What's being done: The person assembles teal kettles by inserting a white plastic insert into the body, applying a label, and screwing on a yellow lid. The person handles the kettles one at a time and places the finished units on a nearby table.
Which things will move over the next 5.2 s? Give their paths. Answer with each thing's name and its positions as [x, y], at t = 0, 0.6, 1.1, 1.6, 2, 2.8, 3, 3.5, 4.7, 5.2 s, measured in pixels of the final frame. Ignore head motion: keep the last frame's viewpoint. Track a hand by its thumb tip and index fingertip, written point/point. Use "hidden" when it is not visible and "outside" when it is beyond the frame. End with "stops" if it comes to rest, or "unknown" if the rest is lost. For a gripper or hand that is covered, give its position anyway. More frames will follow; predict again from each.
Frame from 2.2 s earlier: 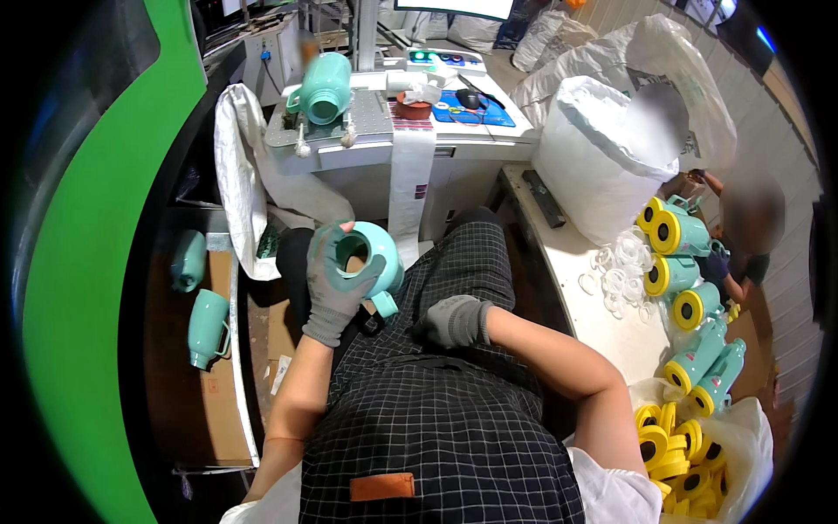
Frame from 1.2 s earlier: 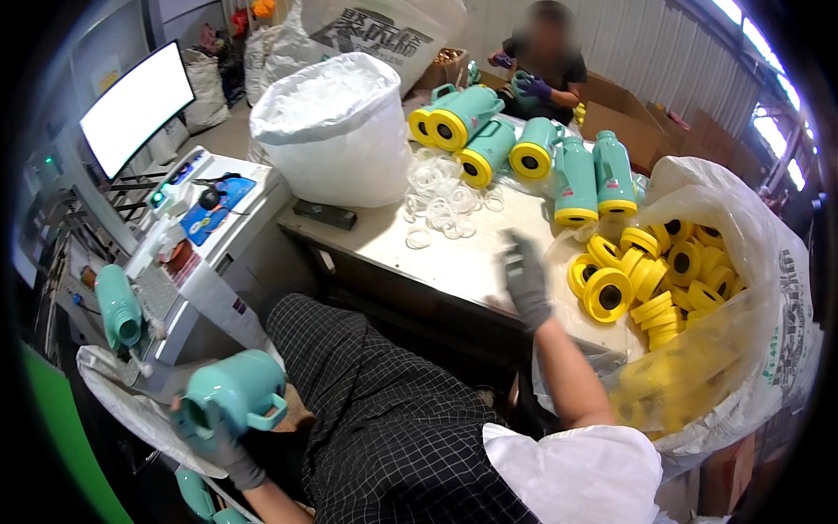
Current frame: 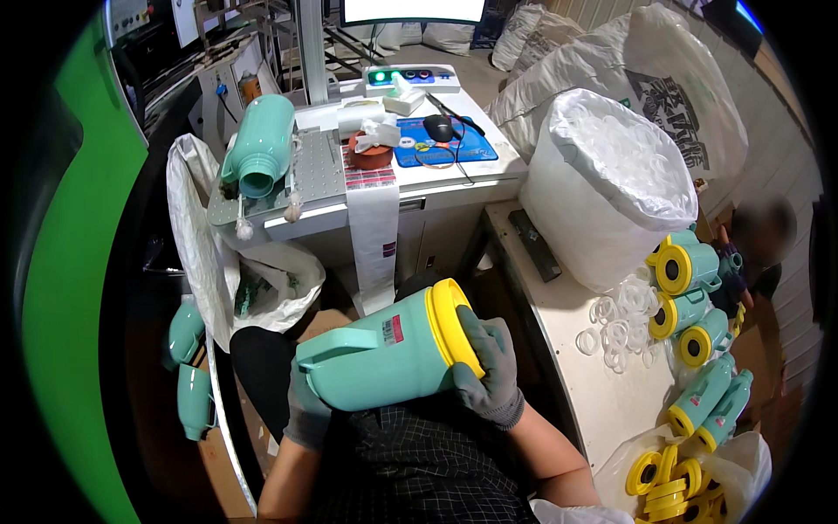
teal kettle body: [373, 356] [382, 349] [411, 348] [535, 391] [724, 200] hidden hidden hidden hidden hidden
teal kettle body: [194, 400] [194, 400] [194, 400] [194, 400] [194, 400] [194, 400] [194, 400] [182, 356] [357, 379] [369, 385]
yellow screw lid: [456, 327] [474, 319] [517, 327] [660, 272] [721, 238] hidden hidden hidden hidden hidden
left hand: [317, 362]/[324, 341] [288, 354]/[299, 347] [296, 350]/[291, 322] [448, 455]/[458, 385] [423, 402]/[442, 358] [224, 416]/[216, 413] [218, 403]/[211, 405] [189, 401]/[160, 388] [412, 412]/[396, 341] [426, 415]/[414, 340]
right hand: [445, 369]/[464, 311] [479, 360]/[481, 311] [520, 354]/[508, 318] [572, 381]/[564, 353] [742, 267]/[723, 245] [384, 406]/[375, 391] [379, 415]/[373, 403] [309, 383]/[311, 341] [404, 405]/[395, 381] [449, 411]/[439, 401]

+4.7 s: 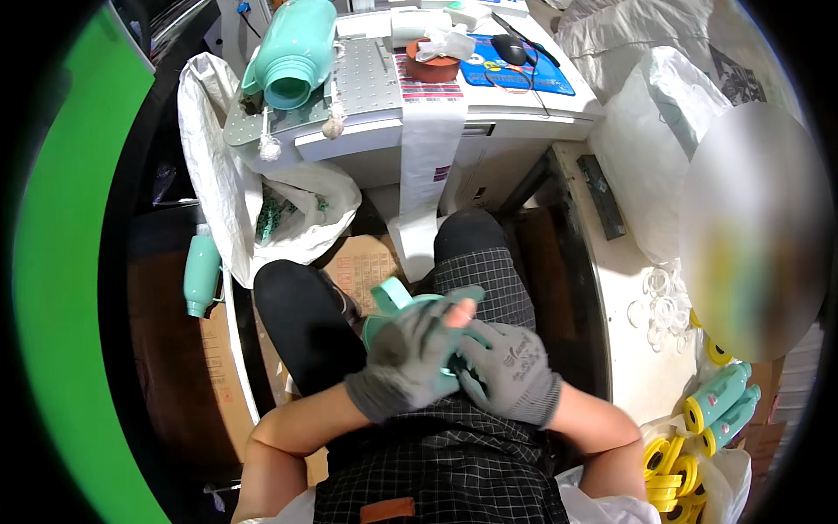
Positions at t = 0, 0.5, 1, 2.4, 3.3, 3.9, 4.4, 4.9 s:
teal kettle body: [406, 334] [416, 340] [419, 362] [443, 344] [439, 337] [439, 332] [436, 355] [447, 359]
left hand: [463, 374]/[466, 297] [482, 382]/[482, 294] [459, 401]/[467, 333] [444, 359]/[444, 342] [430, 340]/[429, 320] [428, 323]/[428, 311] [488, 407]/[503, 389] [410, 182]/[386, 172]
right hand: [461, 370]/[453, 342] [507, 380]/[499, 368] [411, 253]/[435, 193] [471, 308]/[472, 277] [433, 372]/[442, 339] [428, 360]/[434, 329] [480, 414]/[470, 396] [548, 318]/[539, 296]

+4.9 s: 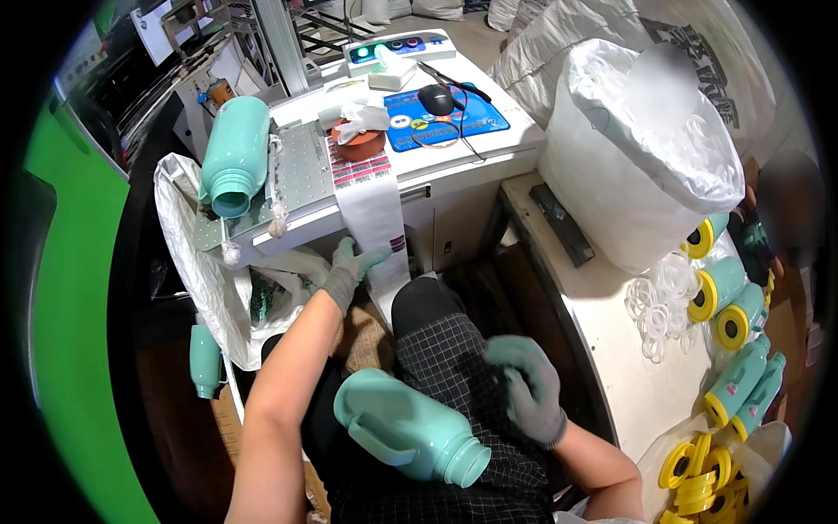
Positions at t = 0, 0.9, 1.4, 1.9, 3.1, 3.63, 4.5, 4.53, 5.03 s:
teal kettle body: [236, 152] [236, 152] [236, 152] [236, 152] [236, 152] [216, 153] [290, 438] [294, 438] [364, 420]
teal kettle body: [406, 426] [406, 426] [406, 426] [416, 423] [376, 391] [434, 237] [252, 138] [255, 135] [248, 146]
red and white label: [398, 244] [418, 262] hidden hidden [345, 383] [428, 159] hidden hidden hidden
left hand: [377, 253]/[356, 246] [412, 269]/[399, 258] [404, 271]/[393, 261] [416, 428]/[406, 419] [304, 404]/[291, 408] [255, 200]/[265, 168] [346, 431]/[314, 383] [347, 433]/[317, 384] [310, 407]/[301, 355]
right hand: [510, 371]/[494, 353] [428, 275]/[415, 260] [418, 276]/[406, 258] [493, 454]/[494, 409] [442, 449]/[463, 379] [533, 302]/[531, 241] [251, 199]/[235, 155] [248, 197]/[235, 156] [511, 328]/[530, 298]

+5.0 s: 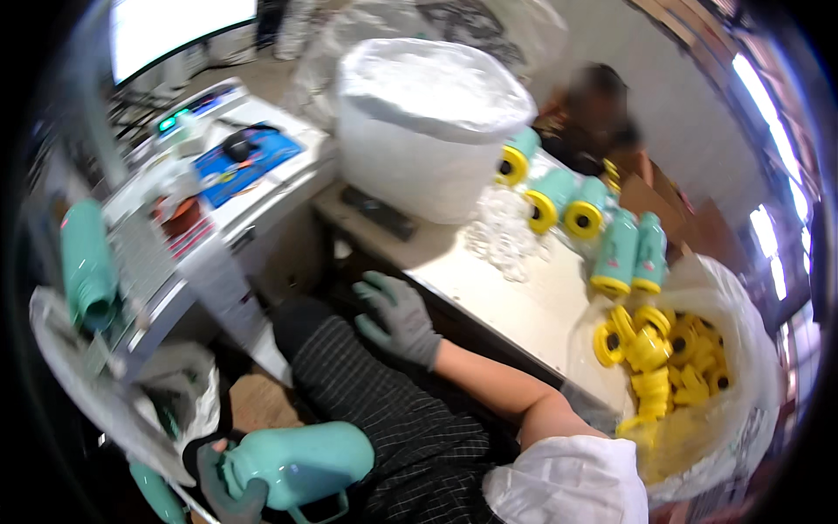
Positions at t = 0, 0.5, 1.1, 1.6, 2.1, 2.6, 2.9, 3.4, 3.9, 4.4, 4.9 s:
teal kettle body: [299, 465] [306, 458] [296, 428] [300, 429] [310, 444] [327, 420] [360, 457] [480, 314] [535, 317] [585, 318] [585, 318]
yellow screw lid: [609, 342] [608, 336] [388, 348] [337, 363] [353, 384] [399, 354] [448, 393] [537, 379] [594, 365] stops
white woven sack: [124, 393] [124, 393] [124, 393] [124, 393] [124, 393] [124, 393] [124, 393] [124, 393] [124, 393] [139, 414] [156, 429]
left hand: [255, 484]/[216, 443] [239, 450]/[217, 421] [234, 483]/[237, 463] [262, 467]/[271, 455] [258, 475]/[266, 462] [238, 465]/[250, 449] [284, 481]/[282, 464] [361, 448]/[328, 409] [326, 446]/[296, 428] [178, 463]/[164, 462] [214, 488]/[198, 486]
right hand: [364, 321]/[364, 287] [587, 345]/[593, 334] [392, 355]/[391, 332] [364, 402]/[341, 350] [384, 413]/[358, 370] [480, 296]/[393, 263] [453, 315]/[397, 310] [508, 321]/[488, 311] [466, 223]/[438, 221] [231, 409]/[212, 387] [264, 416]/[245, 405]

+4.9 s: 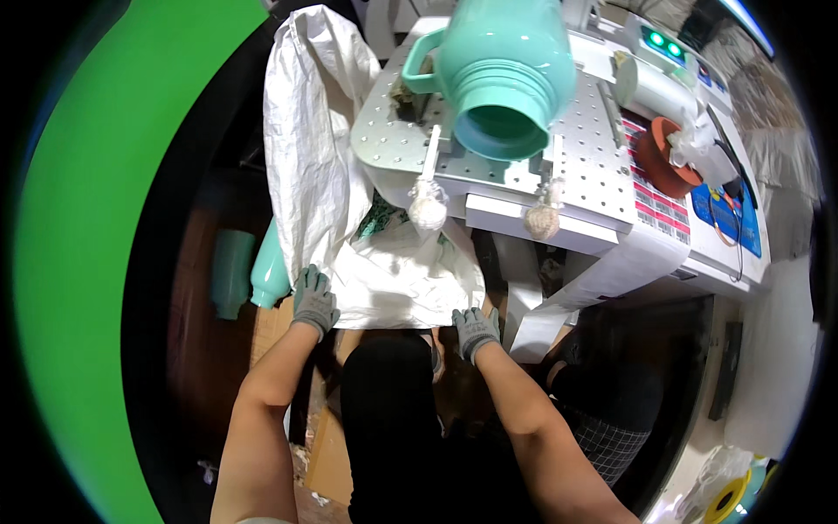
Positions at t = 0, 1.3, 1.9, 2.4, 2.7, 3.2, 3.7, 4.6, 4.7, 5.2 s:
teal kettle body: [271, 269] hidden [499, 509] [498, 510] [497, 519] outside [483, 522] outside stops
left hand: [338, 314]/[328, 293] [308, 221]/[300, 206] outside outside/[611, 508] outside/[587, 503] outside/[560, 504] outside/[559, 485] outside outside outside/[579, 516]
right hand: [460, 339]/[458, 310] [482, 467]/[495, 430] [547, 512]/[552, 451] outside outside outside outside outside outside outside

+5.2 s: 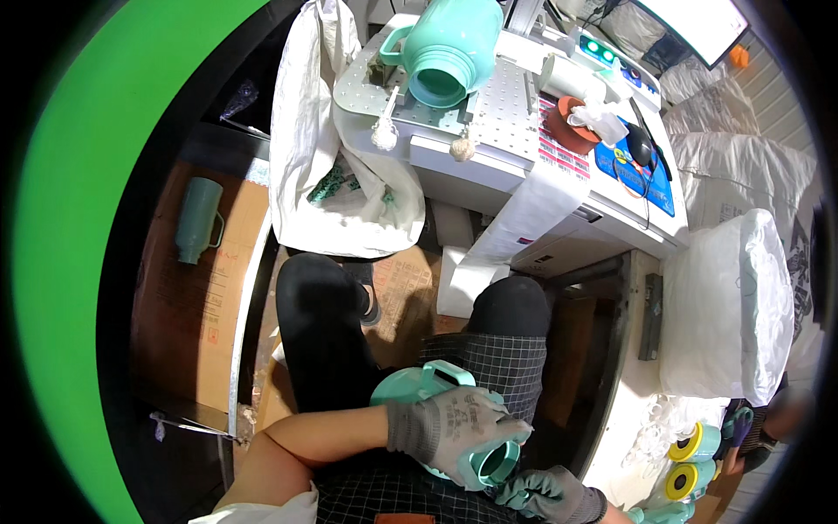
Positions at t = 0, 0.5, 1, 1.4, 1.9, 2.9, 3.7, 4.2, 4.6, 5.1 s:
teal kettle body: [439, 419] [449, 402] [478, 419] [488, 419] [484, 423] [484, 421] [489, 420] [486, 420] [473, 422] [481, 411]
white plastic ring: hidden hidden hidden [632, 423] [573, 376] hidden hidden hidden hidden hidden
left hand: [472, 485]/[523, 428] [475, 439]/[507, 374] [466, 458]/[502, 411] [460, 420]/[503, 381] [467, 420]/[501, 343] [466, 425]/[470, 398] [468, 442]/[474, 416] [483, 386]/[497, 372] [477, 382]/[486, 372] [487, 216]/[467, 196]
right hand: [519, 500]/[504, 500] [617, 438]/[625, 402] [510, 322]/[516, 314] [633, 416]/[637, 415] [590, 380]/[583, 381] [476, 416]/[487, 388] [452, 443]/[477, 415] [463, 427]/[480, 406] [464, 429]/[482, 415] [545, 403]/[570, 375]

